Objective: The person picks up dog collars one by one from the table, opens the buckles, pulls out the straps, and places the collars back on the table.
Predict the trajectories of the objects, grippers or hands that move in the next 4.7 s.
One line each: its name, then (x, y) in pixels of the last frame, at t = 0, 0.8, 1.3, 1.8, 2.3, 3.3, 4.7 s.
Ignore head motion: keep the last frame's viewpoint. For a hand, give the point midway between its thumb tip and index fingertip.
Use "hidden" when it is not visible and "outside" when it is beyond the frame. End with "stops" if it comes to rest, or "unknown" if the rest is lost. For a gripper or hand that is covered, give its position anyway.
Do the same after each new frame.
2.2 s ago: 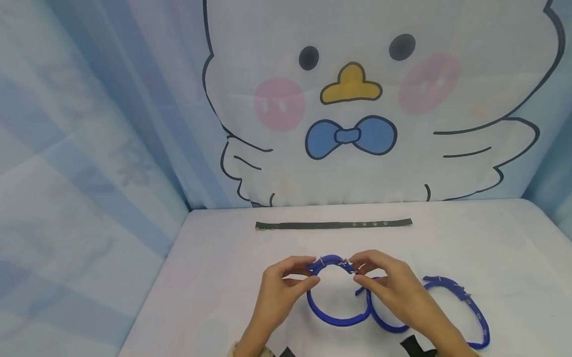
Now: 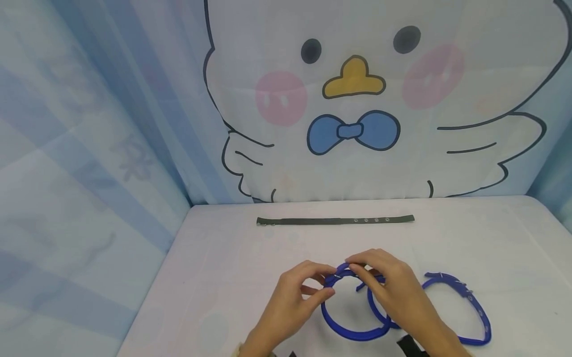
large blue dog collar: (356, 302) (357, 304) (356, 306) (358, 304) (347, 297) (347, 300) (337, 291)

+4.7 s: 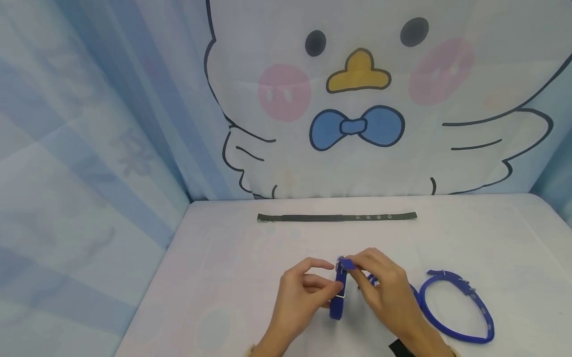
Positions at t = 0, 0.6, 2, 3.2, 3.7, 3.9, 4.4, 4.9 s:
large blue dog collar: (340, 289) (341, 289) (340, 288) (344, 286) (342, 283) (342, 281) (342, 280) (342, 275)
left hand: (340, 274) (344, 275) (333, 270) (328, 264) (324, 261) (322, 260) (317, 257) (310, 250)
right hand: (349, 264) (346, 262) (347, 258) (356, 260) (357, 258) (359, 258) (362, 257) (366, 255)

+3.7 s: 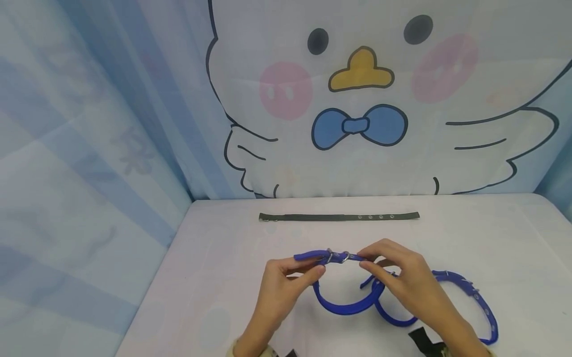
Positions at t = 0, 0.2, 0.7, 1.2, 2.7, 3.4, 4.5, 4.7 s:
large blue dog collar: (344, 284) (344, 282) (344, 280) (344, 275) (341, 279) (346, 298) (358, 314) (354, 310)
left hand: (326, 261) (323, 260) (319, 257) (312, 250) (302, 244) (303, 245) (312, 245) (313, 246)
right hand: (359, 258) (361, 258) (364, 257) (368, 255) (377, 257) (378, 254) (329, 263) (318, 268)

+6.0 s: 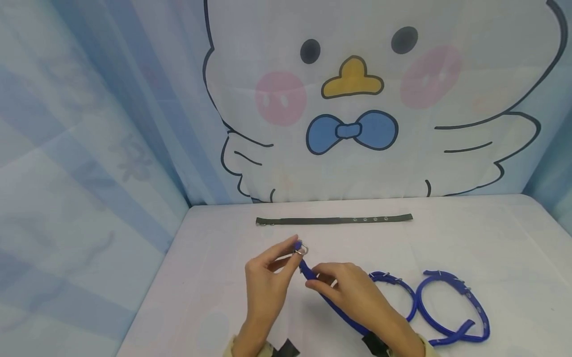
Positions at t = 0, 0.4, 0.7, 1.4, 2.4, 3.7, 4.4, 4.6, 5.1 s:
large blue dog collar: (355, 324) (353, 323) (349, 321) (335, 285) (336, 271) (329, 256) (332, 247) (332, 245) (333, 239)
left hand: (302, 242) (298, 241) (294, 239) (276, 234) (255, 234) (243, 233) (240, 232) (240, 232) (245, 230)
right hand: (306, 282) (311, 282) (313, 283) (332, 289) (367, 287) (413, 274) (423, 255) (424, 251) (420, 239)

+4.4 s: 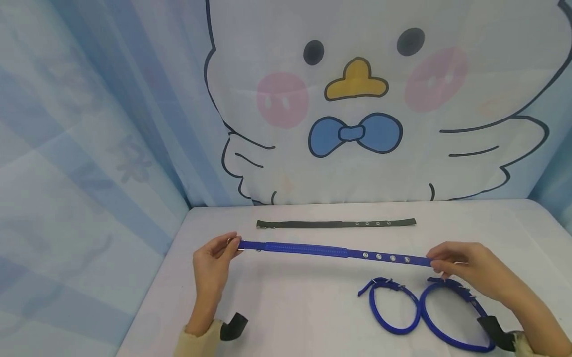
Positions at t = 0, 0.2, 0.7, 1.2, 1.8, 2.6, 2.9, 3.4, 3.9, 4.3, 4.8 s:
large blue dog collar: (334, 252) (334, 250) (335, 243) (334, 239) (335, 240) (337, 238) stops
left hand: (241, 235) (240, 235) (245, 233) (252, 230) (259, 231) (262, 233) (261, 233) (262, 230) (260, 229) (263, 227) (286, 233)
right hand: (427, 261) (428, 257) (424, 244) (417, 236) (413, 236) (415, 237) (417, 236) (417, 233) (416, 229) (412, 229) (408, 239)

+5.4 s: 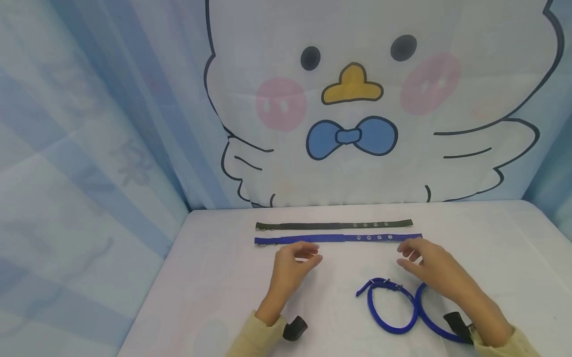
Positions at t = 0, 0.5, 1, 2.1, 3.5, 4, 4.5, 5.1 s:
small blue dog collar: (392, 305) (392, 305) (393, 306) (391, 303) (359, 293) (349, 293) (347, 292) (352, 304)
left hand: (322, 251) (349, 272) (369, 288) (372, 284) (342, 269) (334, 268) (331, 268) (337, 277)
right hand: (398, 257) (393, 273) (391, 284) (392, 281) (363, 271) (355, 271) (345, 266) (339, 271)

